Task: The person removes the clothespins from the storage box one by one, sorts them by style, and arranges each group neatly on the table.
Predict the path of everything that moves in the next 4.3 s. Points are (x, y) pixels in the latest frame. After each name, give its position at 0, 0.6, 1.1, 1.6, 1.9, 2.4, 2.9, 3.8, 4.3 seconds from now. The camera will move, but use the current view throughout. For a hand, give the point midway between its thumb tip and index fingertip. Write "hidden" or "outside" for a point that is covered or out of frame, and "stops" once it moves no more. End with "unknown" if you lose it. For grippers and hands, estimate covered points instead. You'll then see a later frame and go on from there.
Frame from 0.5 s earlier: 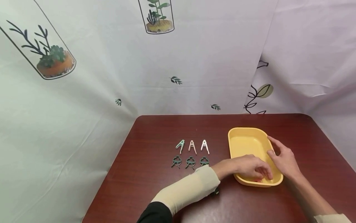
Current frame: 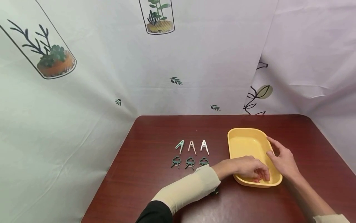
pink plastic clothespin: (258, 180) (260, 179) (264, 178) (269, 175) (270, 174) (272, 171) (266, 167) (230, 154) (205, 158)
left hand: (264, 182) (262, 179) (261, 177) (268, 174) (269, 173) (269, 169) (262, 165) (225, 154) (199, 160)

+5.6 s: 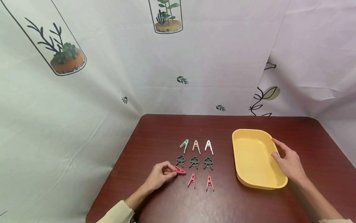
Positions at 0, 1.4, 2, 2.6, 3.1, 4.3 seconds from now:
pink plastic clothespin: (180, 170) (178, 174) (179, 174) (179, 175) (176, 175) (175, 176)

